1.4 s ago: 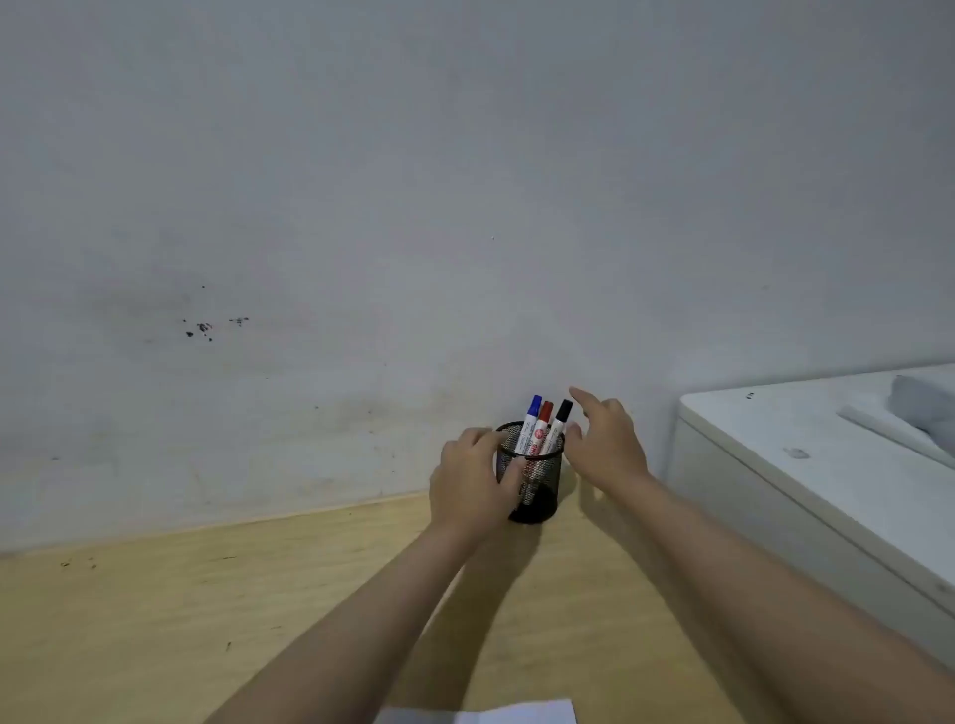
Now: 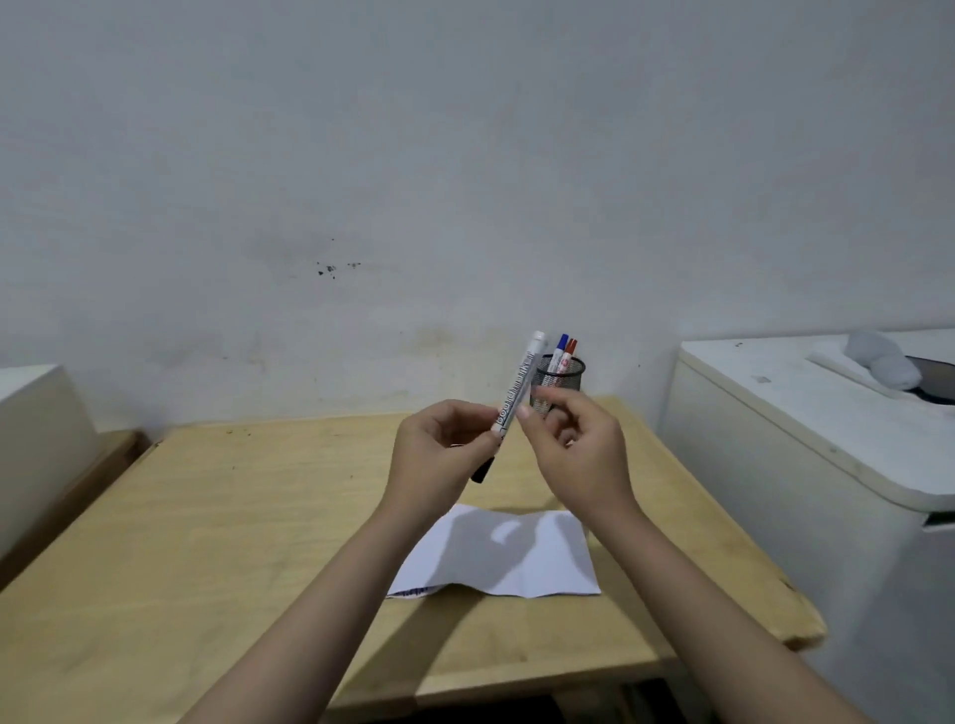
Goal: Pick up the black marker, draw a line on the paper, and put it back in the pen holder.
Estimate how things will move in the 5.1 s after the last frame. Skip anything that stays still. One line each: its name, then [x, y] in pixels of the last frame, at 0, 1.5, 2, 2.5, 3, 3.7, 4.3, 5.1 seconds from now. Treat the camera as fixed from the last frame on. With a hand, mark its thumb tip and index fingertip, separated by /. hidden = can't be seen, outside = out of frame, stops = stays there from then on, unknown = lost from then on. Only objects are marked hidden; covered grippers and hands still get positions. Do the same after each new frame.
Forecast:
black marker: [512, 399] [579, 373] [549, 414] [521, 447] [451, 482] [447, 491] [447, 493] [483, 466]
black marker cap: [482, 469] [457, 456] [406, 469] [406, 481] [406, 481] [406, 481] [406, 481] [403, 471]
left hand: [496, 434]/[497, 421] [454, 453]/[461, 464] [401, 469]/[412, 468] [400, 503]/[395, 478] [408, 554]/[397, 517] [403, 555]/[397, 532] [404, 554]/[396, 532] [404, 473]/[402, 469]
right hand: [520, 405]/[524, 400] [549, 376]/[538, 390] [520, 422]/[514, 435] [476, 437]/[485, 447] [411, 468]/[424, 492] [410, 485]/[426, 508] [413, 492]/[428, 512] [445, 457]/[451, 451]

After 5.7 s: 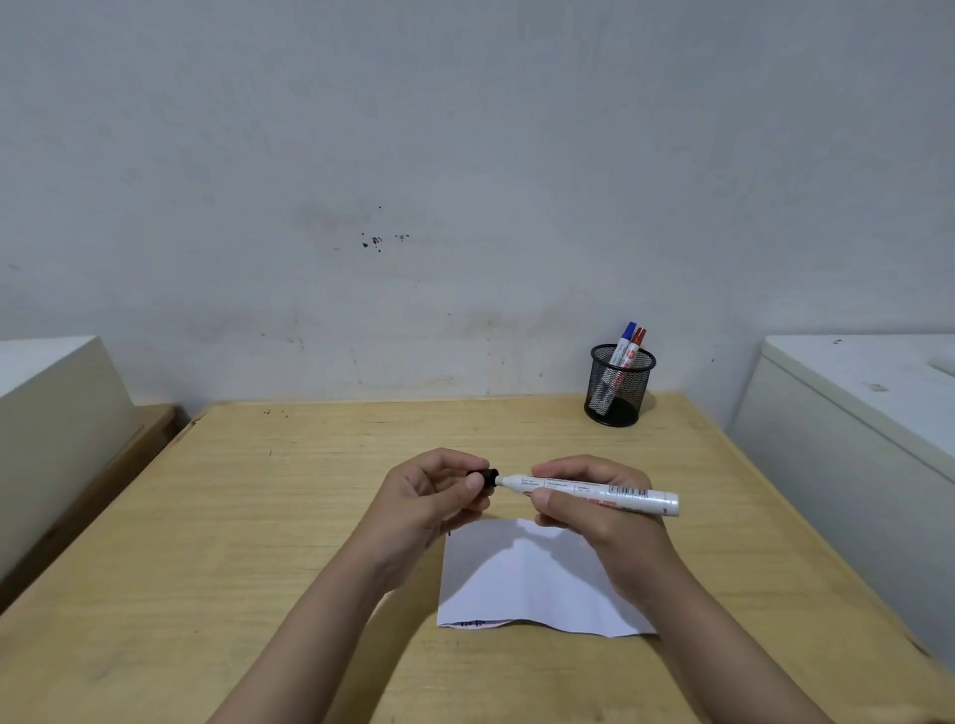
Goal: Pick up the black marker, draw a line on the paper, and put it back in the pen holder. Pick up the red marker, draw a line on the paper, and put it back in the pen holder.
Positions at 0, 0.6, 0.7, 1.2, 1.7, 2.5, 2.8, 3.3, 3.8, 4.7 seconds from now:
black marker: [586, 493] [594, 476] [600, 473] [564, 424] [616, 405] [635, 367] [627, 373] stops
black marker cap: [485, 479] [494, 477] [499, 474] [493, 433] [583, 375] [655, 333] [642, 333] stops
red marker: [622, 372] [622, 372] [622, 372] [622, 372] [622, 372] [622, 372] [622, 372] [621, 368] [619, 361] [564, 442]
red marker cap: [639, 336] [639, 336] [639, 336] [639, 336] [639, 336] [639, 336] [639, 336] [635, 333] [631, 329] [546, 523]
left hand: [481, 488]/[488, 473] [500, 490]/[503, 470] [507, 488]/[507, 468] [501, 443]/[498, 428] [596, 381]/[591, 365] [625, 359]/[602, 352] [625, 358]/[602, 353] [624, 356]/[601, 358] [625, 354]/[598, 362] [561, 473]/[551, 468]
right hand: [534, 500]/[530, 480] [538, 491]/[530, 470] [542, 490]/[533, 468] [547, 483]/[567, 465] [612, 402]/[607, 383] [643, 348]/[655, 322] [639, 329]/[646, 325] [639, 334]/[640, 326] [626, 334]/[629, 326] [607, 460]/[608, 424]

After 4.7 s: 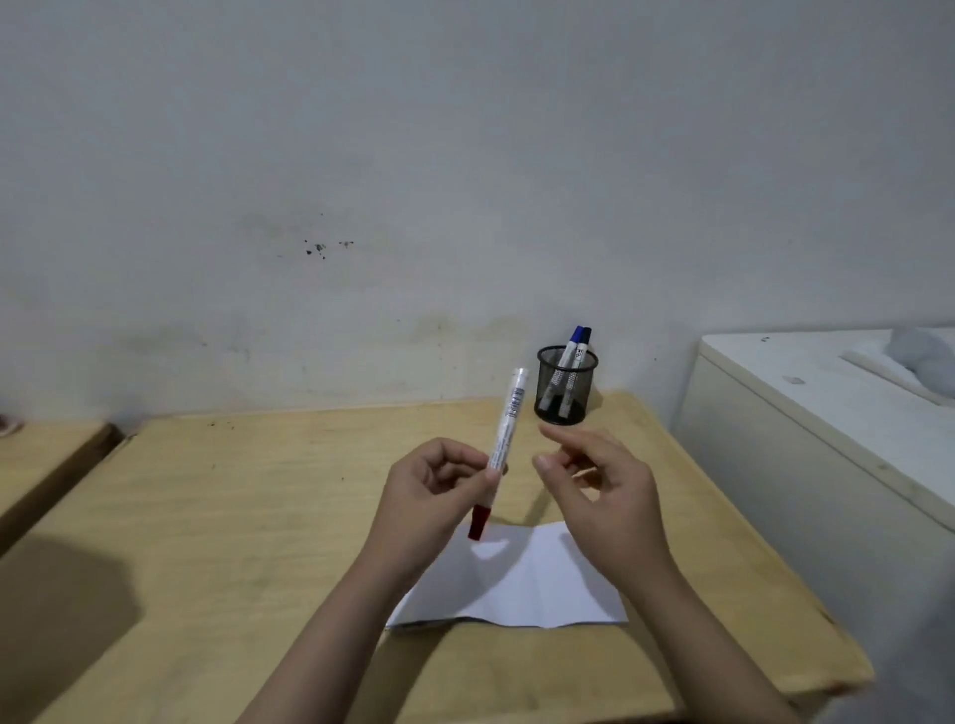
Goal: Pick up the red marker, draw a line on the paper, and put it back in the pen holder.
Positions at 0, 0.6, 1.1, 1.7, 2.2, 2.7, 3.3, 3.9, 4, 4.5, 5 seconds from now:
red marker: [503, 443] [532, 477] [559, 458] [558, 471] [471, 484] [453, 506] [454, 503] [479, 496] [485, 495] [516, 474] [541, 477]
red marker cap: [479, 522] [462, 544] [458, 525] [392, 492] [389, 495] [389, 495] [389, 495] [389, 495] [389, 494] [421, 470] [443, 466]
left hand: [494, 474]/[485, 469] [480, 553]/[476, 538] [454, 527]/[467, 535] [386, 495]/[405, 471] [401, 575]/[389, 523] [398, 581]/[390, 544] [395, 580]/[391, 548] [395, 550]/[385, 533] [392, 508]/[392, 490] [412, 469]/[417, 458] [437, 465]/[442, 459]
right hand: [537, 459]/[537, 424] [508, 471]/[501, 495] [529, 451]/[514, 472] [522, 464]/[515, 487] [416, 481]/[435, 488] [399, 502]/[425, 514] [404, 504]/[426, 515] [428, 473]/[444, 492] [437, 465]/[449, 485] [468, 453]/[481, 466] [487, 455]/[502, 471]

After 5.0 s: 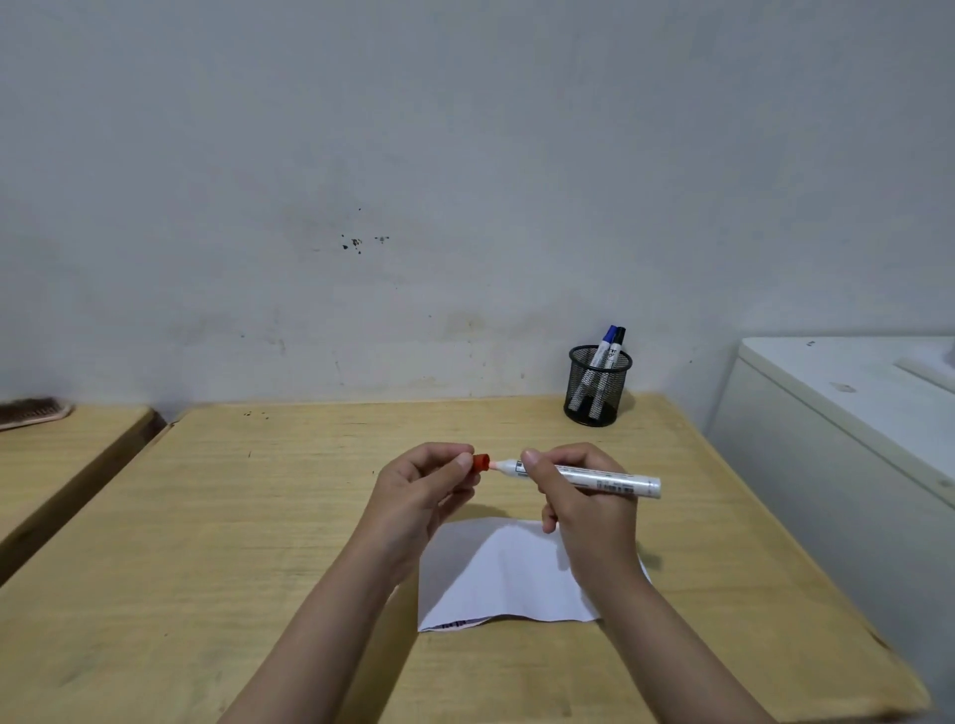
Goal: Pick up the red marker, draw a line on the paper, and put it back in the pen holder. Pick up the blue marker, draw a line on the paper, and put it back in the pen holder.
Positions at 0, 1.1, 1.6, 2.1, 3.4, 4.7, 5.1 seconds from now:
red marker: [576, 478] [547, 408] [642, 318] [610, 371] stops
red marker cap: [477, 463] [522, 405] [672, 269] [623, 337] stops
blue marker: [592, 369] [592, 369] [592, 369] [594, 360] [526, 509] [629, 504] [624, 510]
blue marker cap: [610, 334] [610, 334] [610, 334] [606, 332] hidden [413, 482] [426, 487]
left hand: [472, 462]/[477, 456] [523, 401]/[516, 388] [599, 357]/[585, 348] [603, 355]/[586, 366] [508, 565]/[499, 546] [413, 487]/[420, 475] [426, 493]/[429, 461]
right hand: [524, 454]/[538, 470] [540, 410]/[547, 396] [652, 290]/[673, 252] [608, 338]/[616, 321] [513, 495]/[524, 534] [589, 487]/[576, 521] [555, 504]/[581, 530]

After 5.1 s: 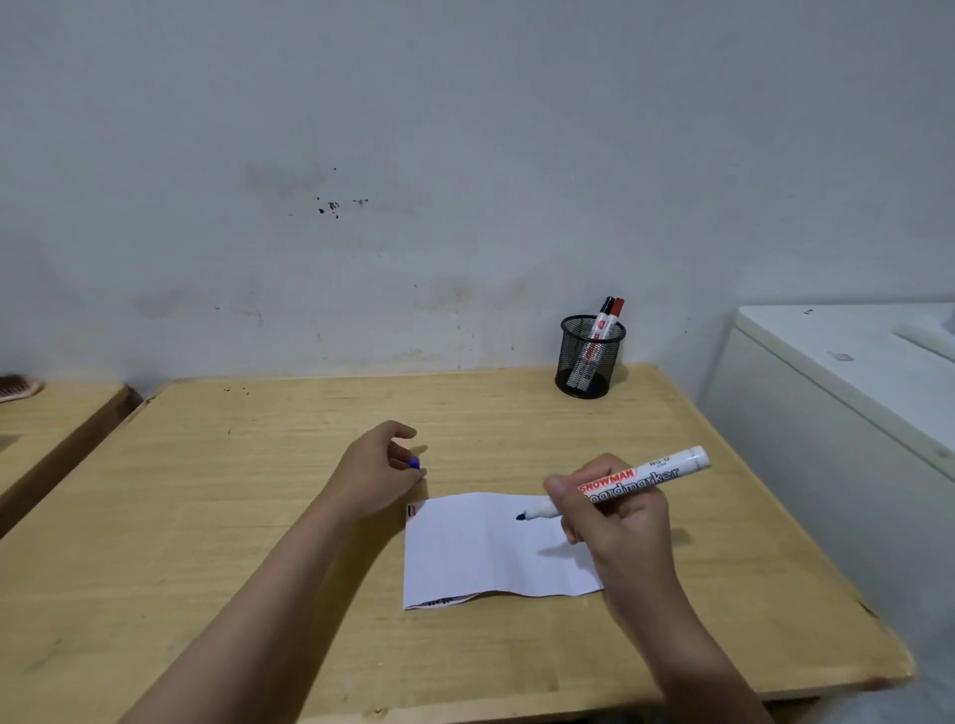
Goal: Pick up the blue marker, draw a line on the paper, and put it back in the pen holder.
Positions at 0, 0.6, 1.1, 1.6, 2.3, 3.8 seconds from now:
blue marker: [615, 485] [478, 476] [471, 479] [477, 478] [545, 446] [583, 381]
blue marker cap: [412, 463] [411, 469] [411, 469] [411, 469] [424, 456] [560, 322]
left hand: [413, 469]/[415, 436] [424, 542]/[407, 499] [423, 543]/[415, 508] [424, 541]/[413, 511] [424, 454]/[429, 450] [523, 350]/[512, 335]
right hand: [543, 480]/[570, 507] [429, 462]/[458, 488] [427, 476]/[451, 497] [434, 477]/[457, 494] [502, 432]/[505, 434] [558, 363]/[576, 284]

